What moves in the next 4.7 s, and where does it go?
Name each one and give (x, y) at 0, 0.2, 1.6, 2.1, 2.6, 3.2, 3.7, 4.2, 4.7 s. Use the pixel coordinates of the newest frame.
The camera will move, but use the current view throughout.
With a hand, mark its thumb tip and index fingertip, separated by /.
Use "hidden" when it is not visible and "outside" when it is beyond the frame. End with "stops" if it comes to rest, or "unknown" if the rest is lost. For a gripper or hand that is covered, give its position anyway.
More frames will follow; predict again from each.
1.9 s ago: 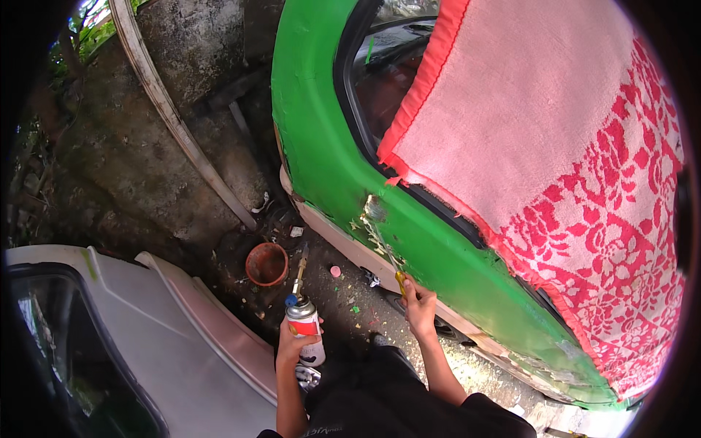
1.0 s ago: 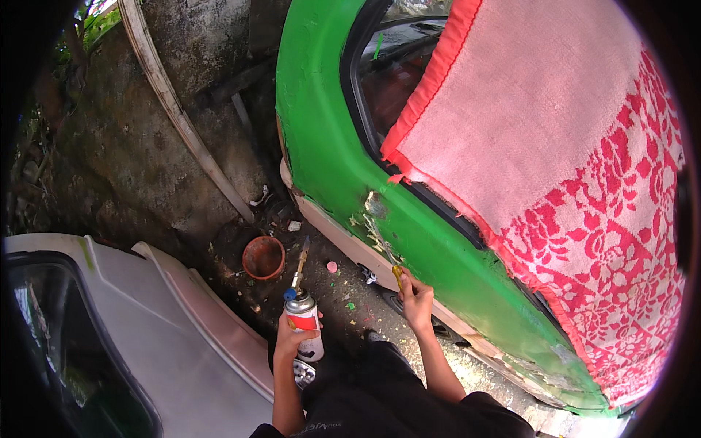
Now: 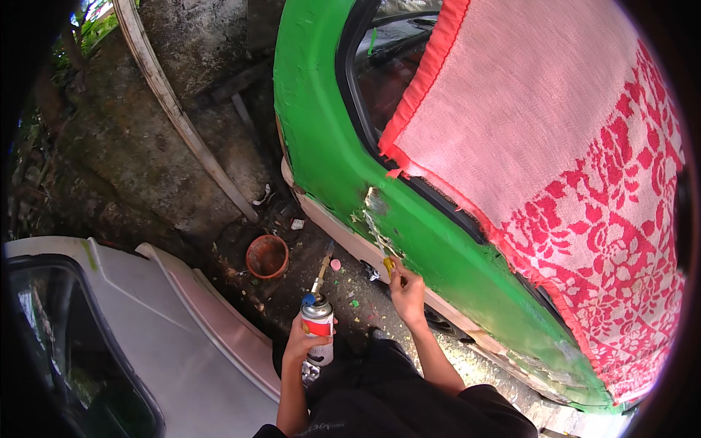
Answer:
butane canister blowtorch: (318, 323) (326, 319) (312, 319) (302, 319) (297, 323) (303, 327) (308, 329) stops
left hand: (332, 340)/(327, 311) (340, 337)/(336, 308) (326, 334)/(322, 306) (318, 337)/(313, 309) (314, 337)/(306, 310) (319, 339)/(311, 313) (326, 343)/(316, 314) stops
right hand: (400, 273)/(398, 262) (400, 276)/(398, 264) (395, 274)/(387, 275) (395, 268)/(387, 277) (398, 260)/(392, 254) (400, 261)/(394, 253) (408, 264)/(401, 255) (396, 256)/(388, 250) (398, 257)/(389, 250)

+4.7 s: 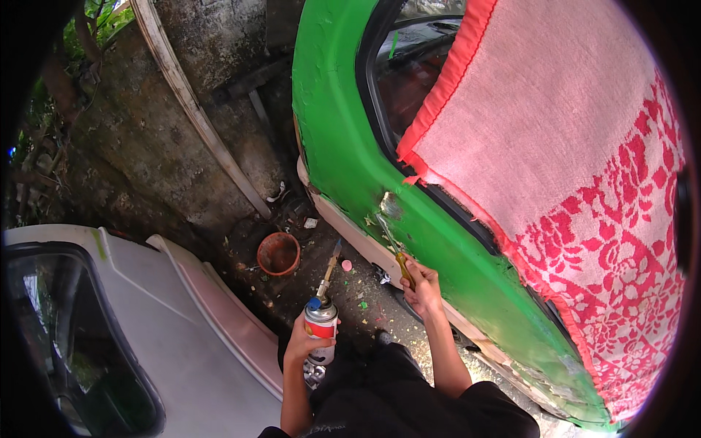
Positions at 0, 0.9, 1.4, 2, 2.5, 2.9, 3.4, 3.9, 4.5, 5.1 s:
butane canister blowtorch: (321, 326) (313, 321) (309, 323) (323, 313) (329, 295) (320, 302) (307, 313) stops
yellow-handled screwdriver: (399, 253) (399, 259) (405, 255) (411, 259) (411, 257) (409, 249) (406, 236) (406, 235) (413, 246) (404, 231)
left hand: (335, 343)/(329, 313) (327, 339)/(323, 306) (323, 340)/(319, 308) (333, 333)/(333, 301) (337, 316)/(340, 286) (330, 321)/(330, 292) (319, 332)/(317, 302) stops
right hand: (410, 261)/(402, 254) (404, 272)/(403, 259) (410, 261)/(409, 249) (419, 268)/(417, 257) (419, 267)/(417, 256) (418, 258)/(416, 246) (417, 246)/(414, 236) (416, 243)/(414, 234) (425, 253)/(423, 243) (414, 239)/(413, 231)

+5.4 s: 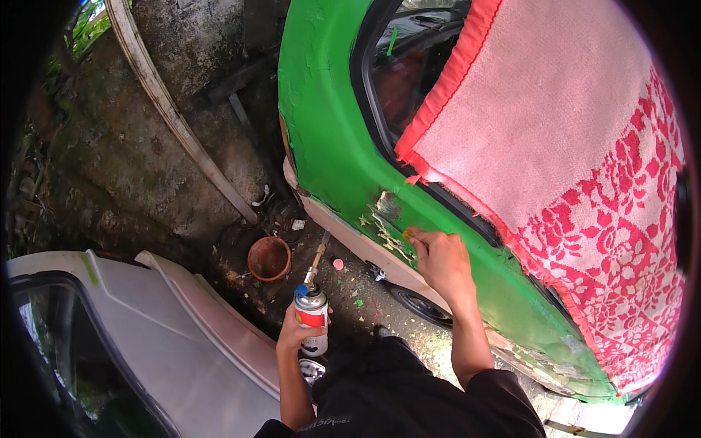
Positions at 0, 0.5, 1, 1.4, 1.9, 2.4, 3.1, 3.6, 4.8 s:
butane canister blowtorch: (311, 315) (311, 316) (316, 309) (312, 311) (315, 314) (317, 314) (317, 320) (330, 309) (320, 311)
yellow-handled screwdriver: (404, 233) (390, 228) (403, 237) (398, 238) (393, 243) (395, 241) (402, 230) (403, 250) (395, 233)
left hand: (327, 331)/(321, 300) (328, 333)/(321, 302) (330, 328)/(325, 298) (328, 330)/(324, 299) (330, 332)/(324, 301) (333, 332)/(326, 300) (334, 338)/(326, 308) (343, 328)/(340, 297) (333, 332)/(331, 302)
right hand: (413, 237)/(409, 229) (400, 232)/(398, 226) (415, 244)/(412, 236) (410, 244)/(408, 235) (400, 251)/(399, 238) (402, 255)/(400, 242) (412, 238)/(409, 227) (415, 256)/(410, 243) (405, 246)/(401, 233)

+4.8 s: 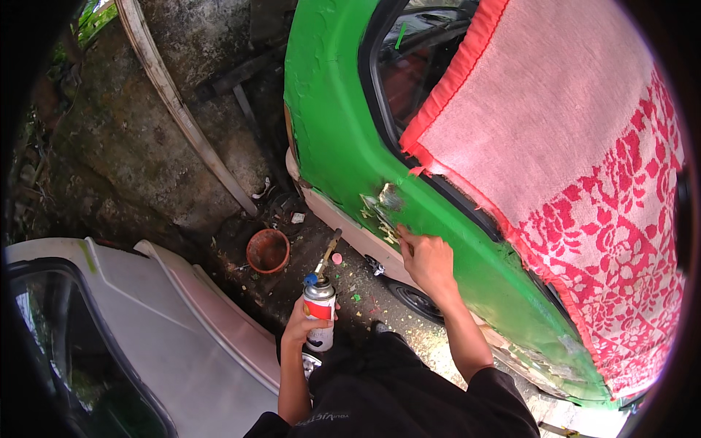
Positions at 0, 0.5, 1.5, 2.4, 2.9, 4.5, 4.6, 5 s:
butane canister blowtorch: (319, 307) (317, 311) (325, 302) (318, 294) (289, 303) (286, 306) (287, 305) (299, 309)
yellow-handled screwdriver: (396, 230) (395, 235) (390, 263) (381, 269) (374, 265) (373, 256) (373, 253) (387, 249)
left hand: (332, 328)/(330, 298) (330, 330)/(327, 299) (334, 322)/(336, 293) (326, 316)/(330, 286) (301, 322)/(303, 293) (298, 325)/(298, 294) (298, 324)/(299, 293) (308, 328)/(311, 299)
right hand: (406, 243)/(402, 231) (401, 246)/(400, 232) (392, 274)/(396, 258) (382, 283)/(390, 269) (377, 275)/(372, 273) (372, 262)/(376, 256) (372, 261)/(377, 255) (388, 260)/(394, 245)

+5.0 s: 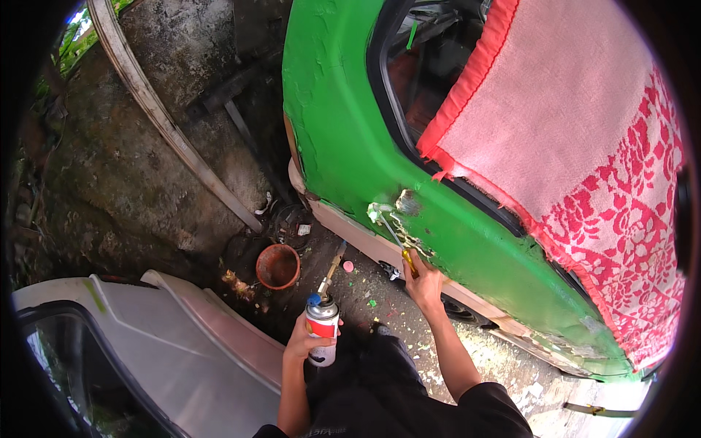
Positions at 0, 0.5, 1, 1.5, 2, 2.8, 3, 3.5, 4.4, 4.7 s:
butane canister blowtorch: (322, 324) (324, 327) (326, 323) (318, 323) (322, 324) (320, 321) (320, 325) (326, 323) (367, 314) (359, 315)
yellow-handled screwdriver: (404, 251) (413, 250) (418, 253) (410, 247) (407, 241) (411, 239) (400, 234) (414, 247) (429, 265) (423, 271)
left hand: (334, 342)/(333, 312) (340, 344)/(334, 313) (342, 340)/(336, 311) (334, 340)/(324, 310) (337, 342)/(329, 313) (336, 341)/(328, 309) (336, 343)/(327, 312) (342, 340)/(333, 308) (380, 332)/(376, 301) (372, 335)/(369, 304)
right hand: (406, 262)/(411, 247) (421, 257)/(412, 251) (425, 261)/(419, 249) (416, 255)/(413, 241) (413, 251)/(409, 238) (418, 248)/(412, 235) (407, 246)/(403, 234) (419, 255)/(416, 241) (436, 279)/(431, 262) (428, 280)/(421, 266)

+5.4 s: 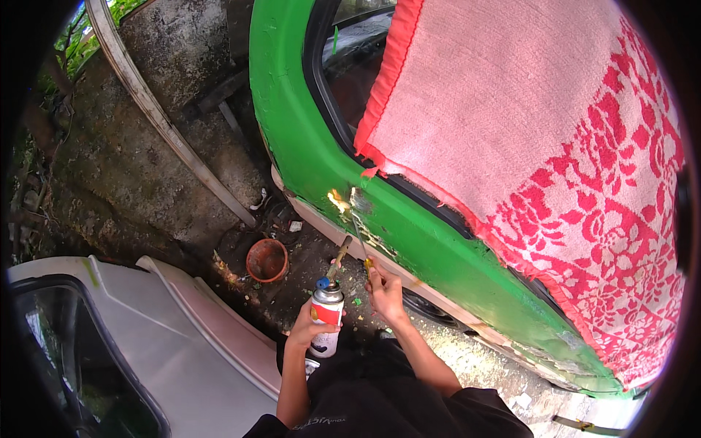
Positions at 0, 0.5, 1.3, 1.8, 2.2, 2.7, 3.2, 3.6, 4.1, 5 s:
butane canister blowtorch: (326, 311) (323, 309) (318, 306) (315, 304) (307, 312) (316, 312) (310, 316) (307, 330) (321, 319) (331, 304)
yellow-handled screwdriver: (367, 260) (373, 261) (376, 269) (387, 277) (387, 272) (381, 268) (379, 264) (389, 271) (386, 268) (382, 265)
right hand: (371, 270)/(368, 256) (378, 272)/(375, 260) (381, 277)/(377, 265) (390, 292)/(385, 287) (384, 291)/(391, 276) (388, 282)/(386, 266) (388, 275)/(384, 264) (397, 281)/(392, 269) (394, 282)/(390, 271) (392, 278)/(387, 267)

